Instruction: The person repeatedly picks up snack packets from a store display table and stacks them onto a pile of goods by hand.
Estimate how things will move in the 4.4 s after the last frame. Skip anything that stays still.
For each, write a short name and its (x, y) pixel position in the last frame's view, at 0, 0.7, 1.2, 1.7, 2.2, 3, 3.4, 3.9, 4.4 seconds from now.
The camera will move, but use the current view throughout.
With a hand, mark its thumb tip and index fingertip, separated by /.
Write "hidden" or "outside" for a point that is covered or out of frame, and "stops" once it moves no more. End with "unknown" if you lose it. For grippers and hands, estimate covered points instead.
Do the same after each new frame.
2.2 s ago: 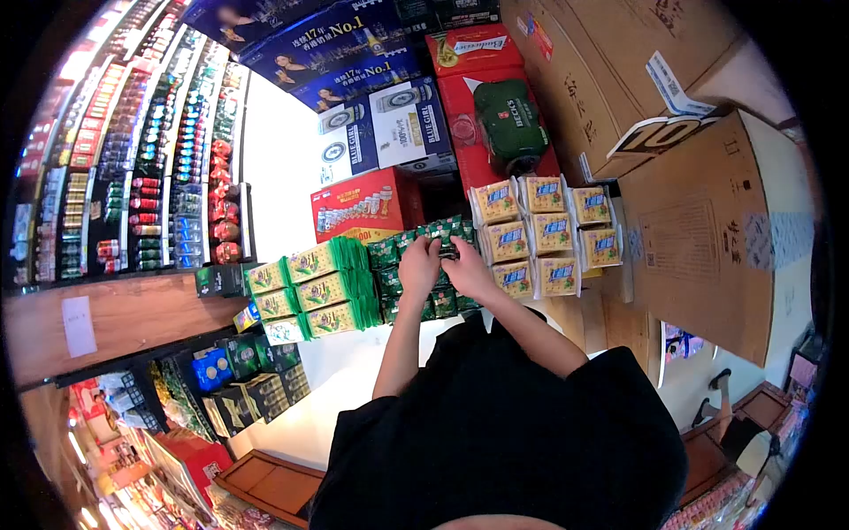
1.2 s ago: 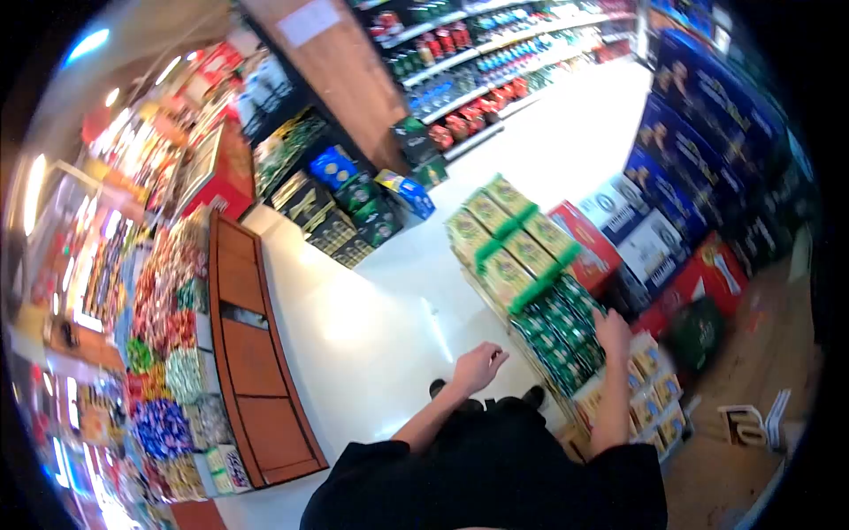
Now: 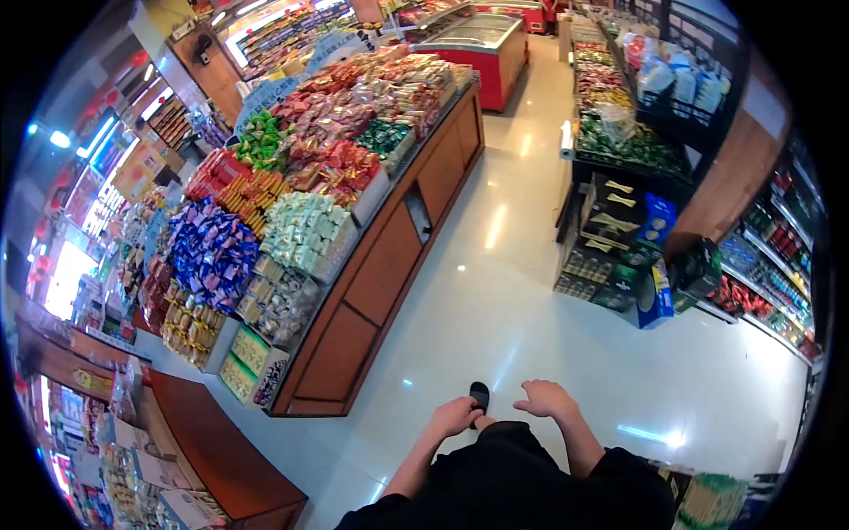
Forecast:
dark green snack packet: hidden hidden hidden hidden (423, 121) (521, 298) (546, 434) outside outside
left hand: (480, 411)/(473, 405) (402, 249)/(396, 249) (396, 139)/(389, 141) (384, 136)/(375, 137) (421, 121)/(420, 118) (515, 297)/(504, 297) (548, 435)/(539, 421) outside outside
right hand: (518, 406)/(528, 391) (429, 233)/(436, 224) (403, 151)/(409, 150) (407, 134)/(413, 138) (431, 126)/(437, 134) (522, 299)/(516, 306) (560, 440)/(548, 442) outside outside

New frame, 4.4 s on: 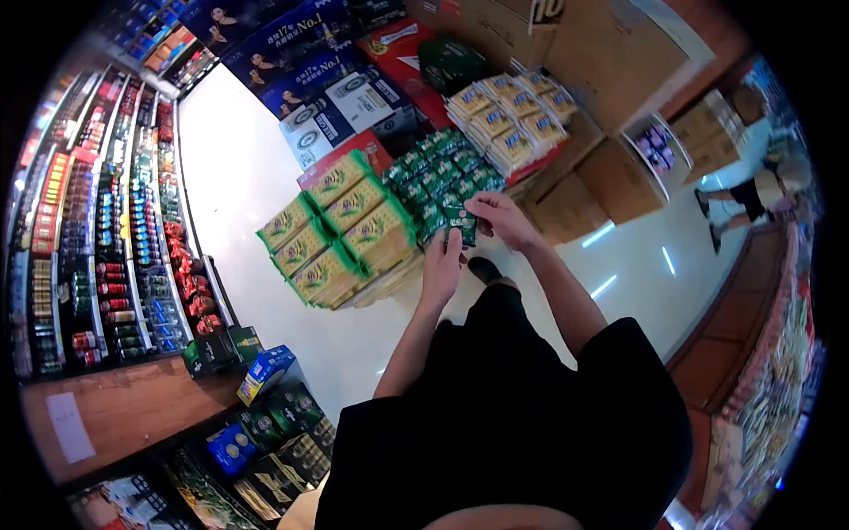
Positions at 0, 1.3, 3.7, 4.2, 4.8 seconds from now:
left hand: (457, 231)/(461, 242) (466, 194)/(458, 201) unknown
right hand: (469, 202)/(470, 217) (430, 139)/(419, 134) unknown

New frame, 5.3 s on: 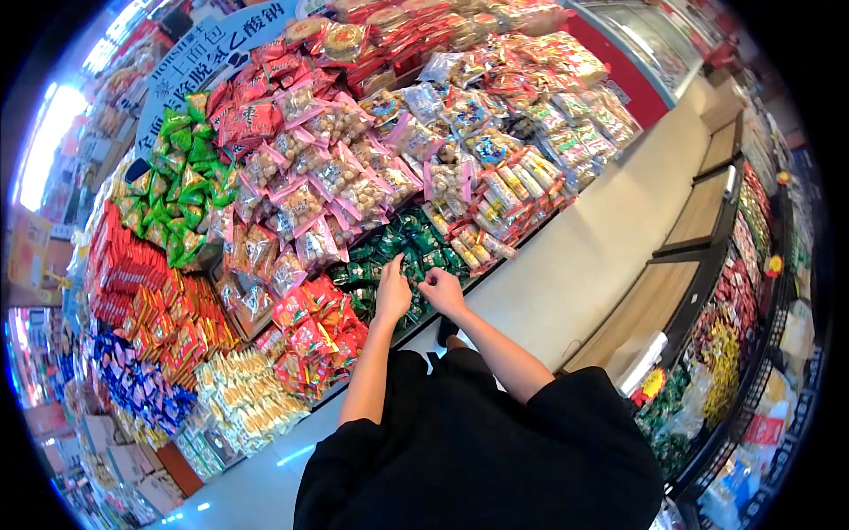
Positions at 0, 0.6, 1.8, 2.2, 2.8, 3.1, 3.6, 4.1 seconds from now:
dark green snack packet: hidden (436, 408) outside outside outside outside outside outside
left hand: (403, 277)/(399, 255) (439, 404)/(433, 397) outside outside outside outside outside outside
right hand: (421, 284)/(429, 283) (454, 403)/(458, 397) outside outside outside outside outside outside

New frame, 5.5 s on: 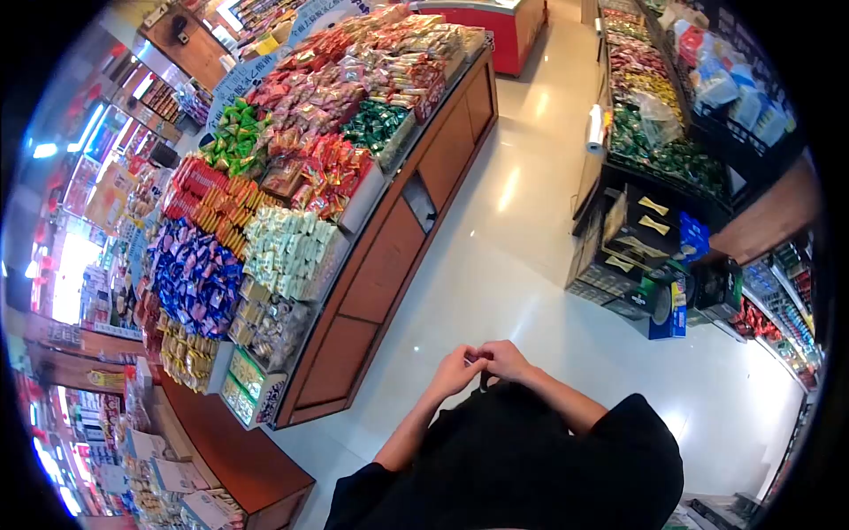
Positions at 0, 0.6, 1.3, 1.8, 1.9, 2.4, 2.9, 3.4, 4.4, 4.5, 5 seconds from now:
dark green snack packet: hidden hidden hidden (381, 122) (388, 124) (502, 257) (511, 411) outside outside outside outside
left hand: (485, 361)/(474, 355) (421, 204)/(415, 205) (381, 126)/(371, 125) (377, 119)/(379, 127) (384, 121)/(386, 129) (515, 247)/(507, 256) (521, 430)/(511, 415) outside outside outside outside
right hand: (480, 362)/(477, 355) (421, 209)/(418, 206) (383, 129)/(385, 132) (417, 127)/(422, 131) (430, 127)/(436, 131) (508, 255)/(500, 261) (510, 421)/(511, 412) outside outside outside outside

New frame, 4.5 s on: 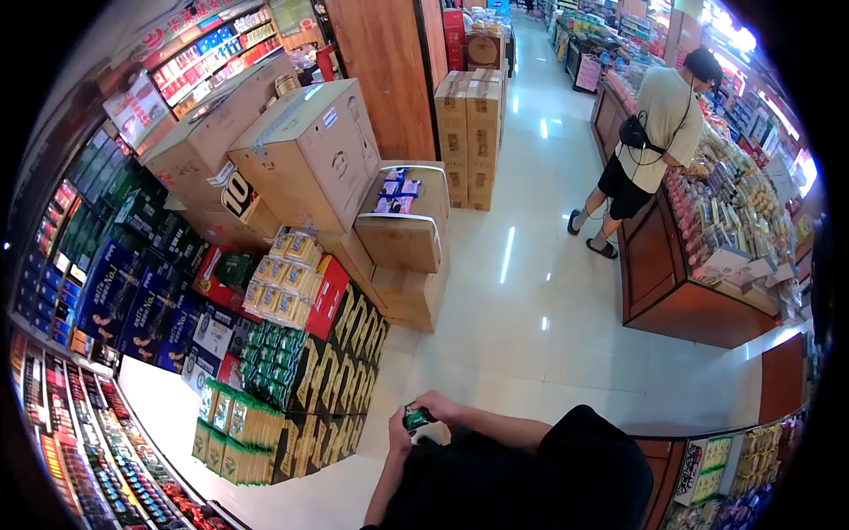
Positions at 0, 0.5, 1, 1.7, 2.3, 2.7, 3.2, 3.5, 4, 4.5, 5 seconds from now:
dark green snack packet: (417, 419) (396, 399) (383, 400) (312, 395) (272, 343) (266, 340) hidden hidden hidden hidden hidden
left hand: (400, 404)/(413, 412) (383, 386)/(395, 396) (367, 388)/(375, 397) (304, 393)/(315, 393) (266, 339)/(273, 354) (263, 340)/(265, 350) (264, 351)/(263, 360) (308, 423)/(304, 423) outside outside outside
right hand: (414, 406)/(413, 412) (395, 382)/(399, 395) (379, 384)/(380, 392) (310, 384)/(316, 391) (268, 338)/(275, 335) (267, 342)/(269, 332) (269, 349)/(262, 340) (303, 422)/(300, 423) outside outside outside

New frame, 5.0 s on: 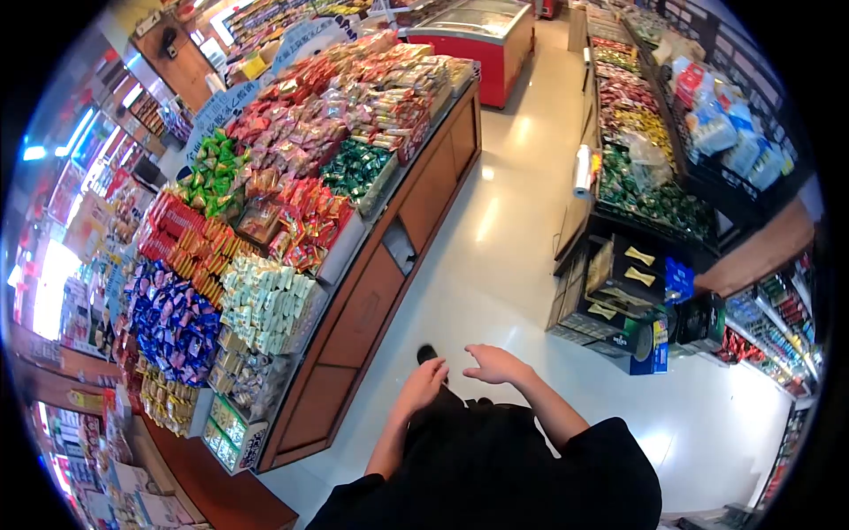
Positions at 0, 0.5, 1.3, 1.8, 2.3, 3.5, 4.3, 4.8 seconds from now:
dark green snack packet: hidden hidden hidden (372, 168) (421, 193) outside outside outside
left hand: (445, 370)/(442, 358) (376, 206)/(376, 208) (339, 167)/(329, 175) (368, 167)/(373, 173) (421, 183)/(416, 194) outside outside outside
right hand: (465, 371)/(468, 350) (382, 214)/(386, 207) (344, 165)/(345, 165) (369, 162)/(375, 163) (418, 190)/(421, 197) outside outside outside

